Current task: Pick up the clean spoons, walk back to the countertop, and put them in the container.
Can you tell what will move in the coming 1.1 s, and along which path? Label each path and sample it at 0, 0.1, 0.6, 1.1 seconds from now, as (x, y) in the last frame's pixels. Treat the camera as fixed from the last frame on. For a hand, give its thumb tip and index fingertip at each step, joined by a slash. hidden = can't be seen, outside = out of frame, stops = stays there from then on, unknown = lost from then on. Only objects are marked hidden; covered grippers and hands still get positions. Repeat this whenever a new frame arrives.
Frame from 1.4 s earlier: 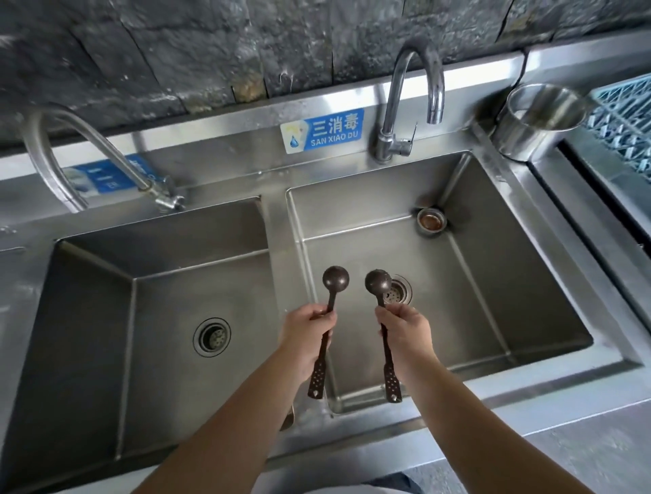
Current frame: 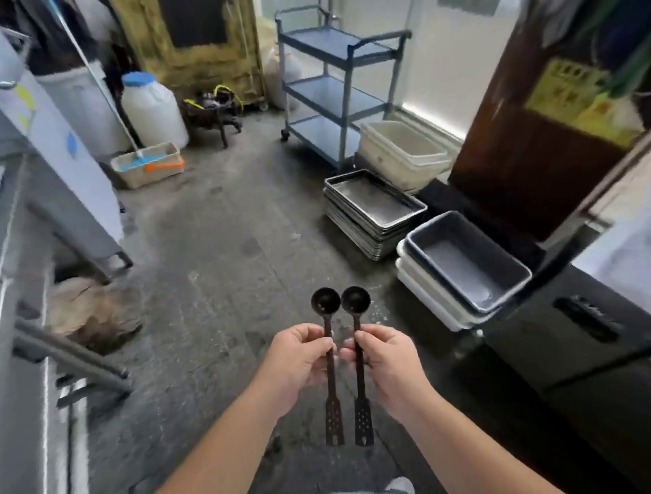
dark brown measuring spoon: (331, 365) (399, 352) (628, 345) outside
dark brown measuring spoon: (360, 365) (429, 356) outside outside
left hand: (333, 343)/(334, 337) (401, 331)/(403, 327) (640, 330)/(647, 329) outside
right hand: (355, 335)/(347, 336) (427, 328)/(418, 327) outside outside

